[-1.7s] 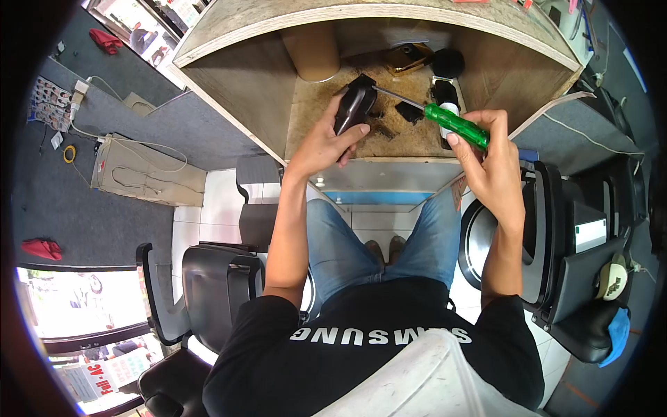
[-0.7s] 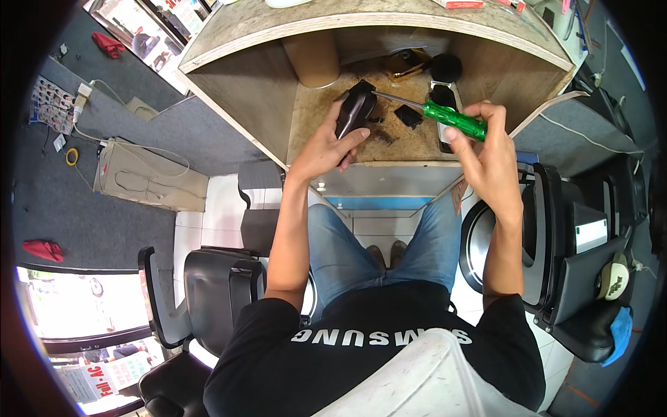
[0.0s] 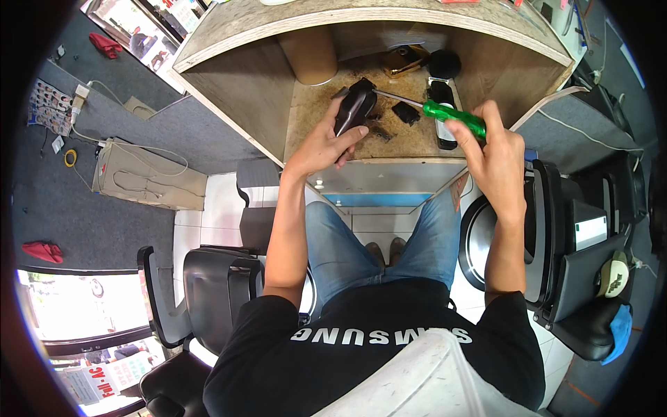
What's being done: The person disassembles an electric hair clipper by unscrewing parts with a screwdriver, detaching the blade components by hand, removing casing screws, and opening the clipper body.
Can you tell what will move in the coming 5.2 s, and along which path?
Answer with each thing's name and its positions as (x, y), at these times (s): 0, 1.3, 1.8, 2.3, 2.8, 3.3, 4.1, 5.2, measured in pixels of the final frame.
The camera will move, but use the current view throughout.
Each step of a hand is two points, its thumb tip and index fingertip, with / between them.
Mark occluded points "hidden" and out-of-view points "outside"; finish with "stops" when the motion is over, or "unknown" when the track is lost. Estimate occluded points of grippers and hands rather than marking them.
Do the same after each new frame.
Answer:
black and maroon hair clipper: (354, 111) (326, 114) (318, 113) (313, 112) (318, 112) (311, 121) (303, 138) (310, 141)
green-handled screwdriver: (436, 111) (391, 116) (379, 108) stops
left hand: (368, 131)/(355, 100) (304, 99)/(341, 105) (293, 95)/(340, 101) (285, 95)/(334, 100) (311, 96)/(335, 99) (290, 100)/(315, 102) (275, 99)/(315, 97) (290, 101)/(324, 99)
right hand: (450, 119)/(474, 118) (394, 123)/(404, 114) (383, 118)/(390, 108) (390, 116)/(395, 107) (394, 117)/(395, 109) (383, 135)/(389, 126) (341, 107)/(352, 92) (390, 120)/(389, 113)

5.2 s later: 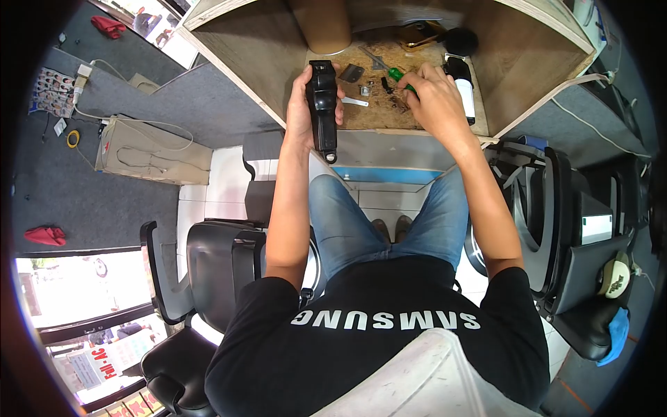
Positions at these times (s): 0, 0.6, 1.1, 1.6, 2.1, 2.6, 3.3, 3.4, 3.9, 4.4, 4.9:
black and maroon hair clipper: (323, 108) (325, 110) (318, 112) (332, 112) (338, 114) (325, 109) (328, 108) (328, 108) (327, 108) (337, 110) (349, 111)
small black clipper lever: (387, 85) (384, 80) (389, 76) (398, 73) (385, 80) (450, 64) hidden hidden hidden hidden hidden
left hand: (304, 66)/(339, 67) (304, 72)/(344, 70) (291, 70)/(334, 74) (311, 64)/(354, 74) (323, 68)/(356, 76) (313, 67)/(339, 69) (319, 66)/(344, 70) (319, 66)/(344, 70) (309, 67)/(341, 68) (322, 78)/(352, 68) (343, 78)/(353, 73)
right hand: (407, 92)/(405, 85) (389, 85)/(397, 78) (385, 84)/(385, 72) (390, 80)/(388, 67) (381, 88)/(384, 74) (452, 70)/(445, 58) (408, 91)/(410, 86) (409, 82)/(411, 76) (368, 85)/(368, 80) (367, 85)/(365, 85) (376, 69)/(377, 70)

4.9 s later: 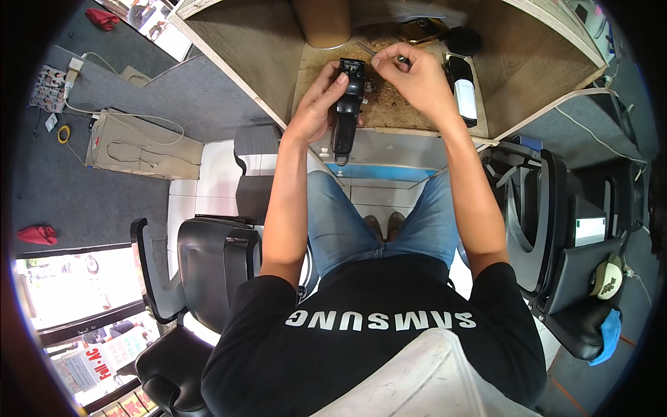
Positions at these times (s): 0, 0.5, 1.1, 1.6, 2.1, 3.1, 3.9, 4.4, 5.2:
left hand: (344, 74)/(353, 68) (352, 82)/(353, 70) stops
right hand: (378, 65)/(379, 66) (368, 79)/(369, 76) (367, 83)/(370, 83) (372, 79)/(376, 76) (373, 85)/(372, 77) (372, 84)/(377, 82) (378, 81)/(380, 79) (373, 82)/(375, 76) (384, 71)/(382, 68)

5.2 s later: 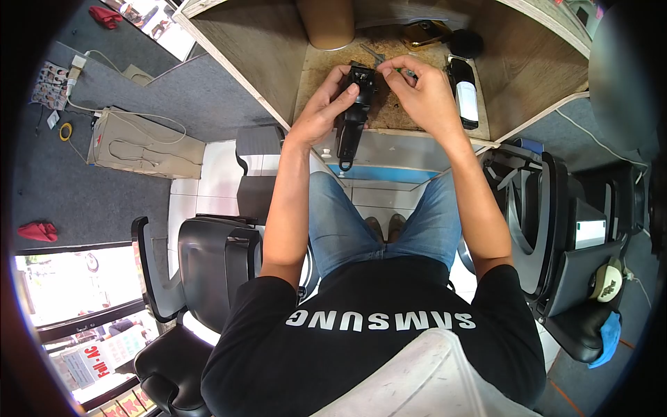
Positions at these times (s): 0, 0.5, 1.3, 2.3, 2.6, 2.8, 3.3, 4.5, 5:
black and maroon hair clipper: (353, 115) (354, 114) (335, 111) (345, 112) (340, 108) (340, 107) (341, 107) (345, 106) (348, 107)
small black clipper lever: hidden hidden hidden (371, 78) (382, 71) (404, 50) (387, 77) hidden hidden
small metal plate with holes: hidden hidden hidden hidden hidden (408, 98) hidden (380, 74) (368, 74)
left hand: (356, 85)/(361, 76) (352, 82)/(360, 74) (322, 72)/(349, 73) (338, 76)/(356, 74) (325, 71)/(352, 71) (325, 71)/(349, 70) (326, 74)/(342, 66) (331, 77)/(348, 66) (334, 76)/(348, 66)
right hand: (387, 73)/(385, 70) (376, 79)/(382, 84) (381, 78)/(374, 69) (374, 86)/(374, 63) (382, 79)/(385, 60) (401, 58)/(400, 40) (402, 70)/(398, 61) (382, 82)/(382, 68) (369, 71)/(368, 59)

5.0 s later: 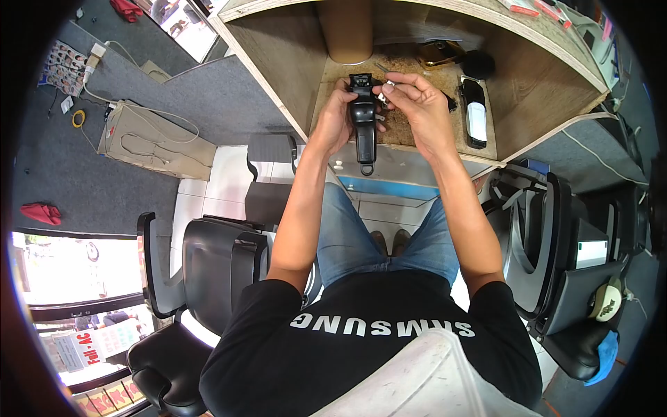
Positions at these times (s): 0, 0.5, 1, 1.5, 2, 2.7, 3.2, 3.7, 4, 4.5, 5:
black and maroon hair clipper: (364, 121) (366, 121) (364, 123) (368, 123) (369, 125) (368, 124) (366, 124) (358, 122) (358, 122) (348, 121) (352, 122)
small metal plate with holes: (386, 91) (375, 87) (372, 86) (375, 91) (376, 91) (378, 90) (397, 87) (395, 87) (403, 87) (403, 88) (403, 95)
left hand: (352, 91)/(366, 82) (357, 93)/(365, 83) (359, 90)/(367, 83) (358, 97)/(369, 83) (382, 100)/(369, 84) (346, 79)/(375, 87) (333, 74)/(375, 85) (327, 70)/(370, 83) (328, 70)/(372, 85) (334, 71)/(366, 87) (341, 72)/(370, 90)
right hand: (387, 88)/(386, 77) (379, 95)/(377, 73) (380, 94)/(379, 78) (378, 97)/(379, 85) (385, 98)/(383, 85) (385, 92)/(385, 86) (403, 88)/(399, 69) (399, 90)/(388, 78) (417, 77)/(390, 87) (416, 79)/(398, 89) (410, 84)/(396, 86)

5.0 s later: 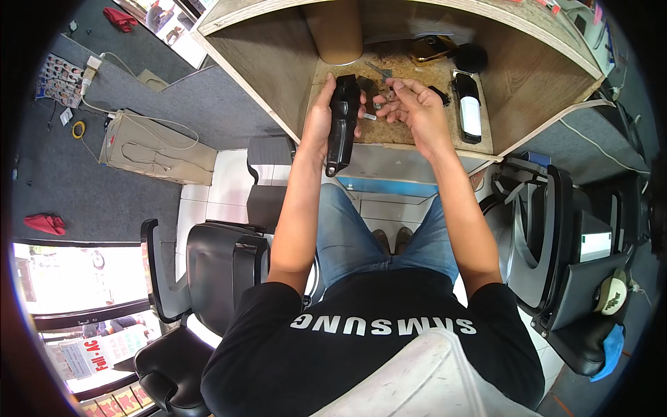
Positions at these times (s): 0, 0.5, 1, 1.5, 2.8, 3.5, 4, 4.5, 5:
small metal plate with holes: (392, 93) (386, 90) (378, 92) (379, 90) (379, 101) (384, 105) (381, 100) (373, 109) (372, 102)
left hand: (329, 74)/(360, 90) (335, 74)/(364, 93) (337, 75)/(366, 93) (336, 74)/(364, 92) (344, 77)/(369, 90) (343, 78)/(365, 89) (342, 76)/(370, 94) (345, 79)/(363, 88) (348, 79)/(364, 89)
right hand: (399, 82)/(385, 84) (387, 95)/(382, 81) (382, 103)/(380, 90) (381, 98)/(379, 94) (387, 99)/(380, 84) (388, 98)/(379, 90) (380, 104)/(376, 87) (379, 110)/(376, 94) (378, 104)/(371, 86)

